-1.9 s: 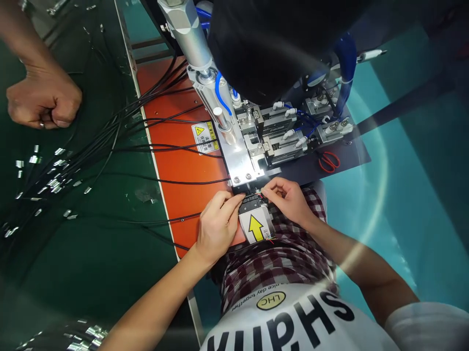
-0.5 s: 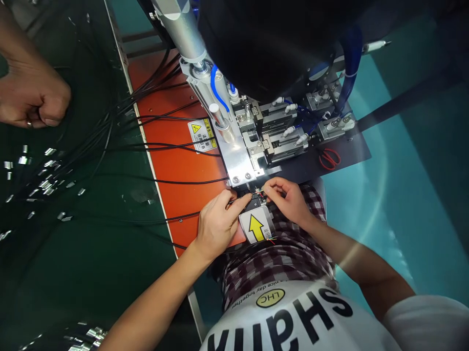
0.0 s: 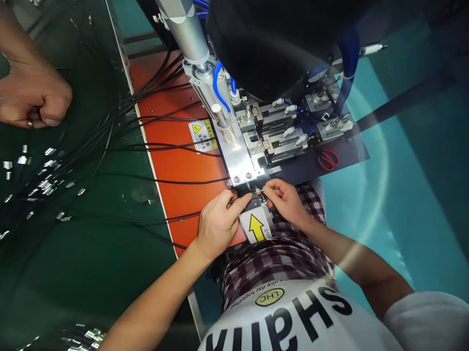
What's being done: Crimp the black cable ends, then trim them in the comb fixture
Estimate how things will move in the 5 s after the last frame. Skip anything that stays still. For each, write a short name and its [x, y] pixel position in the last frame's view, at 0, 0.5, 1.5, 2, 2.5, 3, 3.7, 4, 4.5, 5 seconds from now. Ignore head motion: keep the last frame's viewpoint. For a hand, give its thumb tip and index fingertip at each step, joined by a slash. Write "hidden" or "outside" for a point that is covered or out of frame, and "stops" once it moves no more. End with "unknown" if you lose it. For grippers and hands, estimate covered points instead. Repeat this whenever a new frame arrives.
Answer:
single black cable: [174, 218] [176, 217] [175, 217] [175, 219] [171, 224] [151, 230] [144, 264] [155, 252] [164, 248] [168, 235]
left hand: [237, 205]/[251, 195] [237, 204]/[251, 194] [240, 206]/[249, 197] [237, 206]/[248, 196] [227, 216]/[234, 203] [221, 226]/[231, 206] [215, 252]/[219, 248] [236, 241]/[239, 234] [258, 230]/[260, 225] [249, 218]/[253, 213]
right hand: [265, 186]/[266, 191] [265, 194]/[263, 196] [261, 186]/[265, 192] [270, 189]/[265, 189] [262, 188]/[266, 195] [282, 189]/[277, 194] [296, 213]/[292, 214] [263, 227]/[261, 230] [268, 226]/[265, 223] [268, 208]/[269, 210]

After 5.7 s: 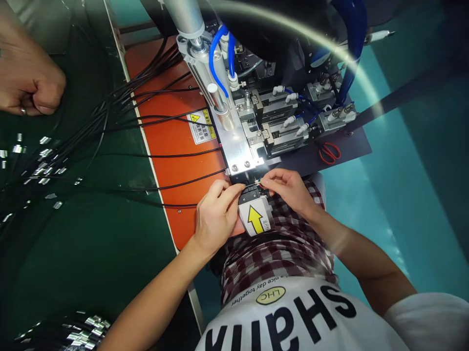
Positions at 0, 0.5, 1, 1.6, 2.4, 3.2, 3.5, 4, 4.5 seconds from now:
left hand: [238, 195]/[245, 187] [237, 195]/[247, 187] [236, 196]/[249, 187] [236, 196]/[249, 186] [235, 196]/[248, 187] [238, 196]/[246, 186] [237, 198]/[243, 191] [234, 198]/[241, 191] [234, 200]/[237, 192]
right hand: [262, 181]/[263, 186] [263, 181]/[264, 185] [262, 181]/[264, 185] [261, 179]/[263, 181] [260, 179]/[262, 183] [262, 182]/[264, 186] [259, 181]/[257, 179] [258, 178]/[265, 186] [265, 180]/[264, 184]

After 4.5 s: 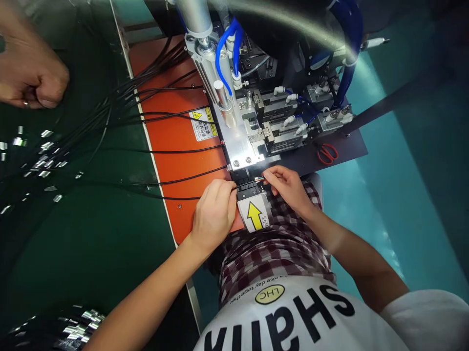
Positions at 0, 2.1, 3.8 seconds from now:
single black cable: [169, 199] [132, 243] [132, 243]
bundle of black cables with white labels: [81, 329] outside outside
left hand: [235, 195]/[238, 188] outside outside
right hand: [266, 176]/[264, 180] outside outside

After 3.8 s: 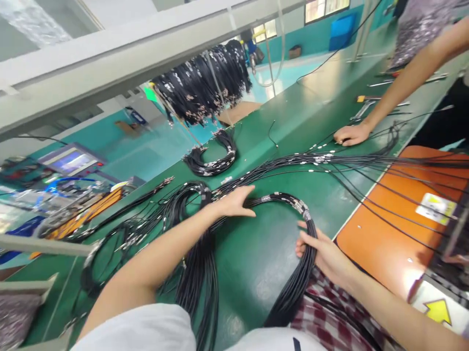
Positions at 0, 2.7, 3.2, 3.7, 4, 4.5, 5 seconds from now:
bundle of black cables with white labels: [299, 208] hidden [368, 186] [355, 193] [361, 184] [351, 184] [319, 175]
left hand: [248, 209]/[248, 188] [231, 215]/[231, 216] [284, 232]/[284, 224] [232, 195]/[230, 188] [249, 175]/[250, 167] [267, 195]/[266, 183] [286, 158]/[284, 150]

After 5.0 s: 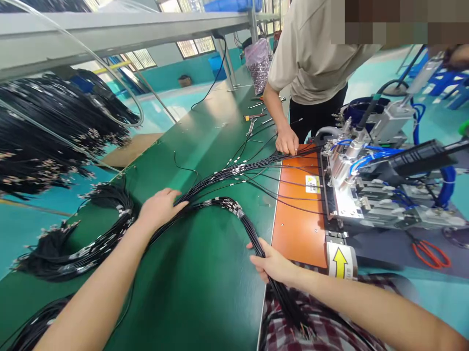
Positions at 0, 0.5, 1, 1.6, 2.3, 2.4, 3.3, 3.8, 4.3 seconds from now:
bundle of black cables with white labels: [229, 205] [234, 202] [238, 215] [258, 225] [260, 229] [259, 235] [270, 223] [259, 230] [253, 225]
clear plastic band: hidden hidden [242, 217] [261, 226] [262, 229] [263, 232] [265, 235] [251, 218] [253, 250]
left hand: [195, 197]/[191, 189] [223, 184]/[222, 175] [232, 211]/[247, 206] [257, 238]/[263, 225] [261, 222]/[263, 224] [270, 215]/[269, 219] [258, 246]/[259, 242] [263, 220]/[261, 221] [248, 248]/[247, 249]
right hand: [250, 256]/[250, 248] [251, 258]/[249, 249] [258, 266]/[254, 259] [280, 242]/[275, 244] [283, 250]/[269, 245] [276, 260]/[265, 250] [290, 262]/[286, 259] [280, 276]/[271, 265] [281, 267]/[281, 269]

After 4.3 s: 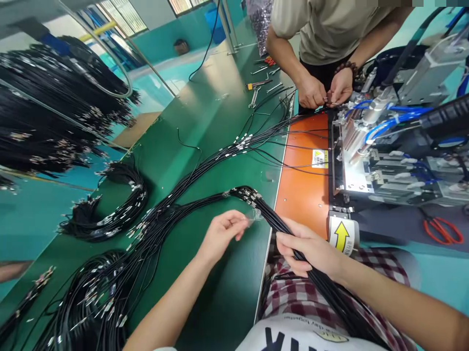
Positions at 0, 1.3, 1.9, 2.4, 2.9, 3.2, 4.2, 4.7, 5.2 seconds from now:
bundle of black cables with white labels: [249, 196] hidden [230, 222] [246, 176] [237, 173] [227, 176] stops
short black wire piece: [183, 144] [183, 144] [183, 144] [183, 144] [183, 144] [183, 144] [142, 118] [131, 174] [117, 245]

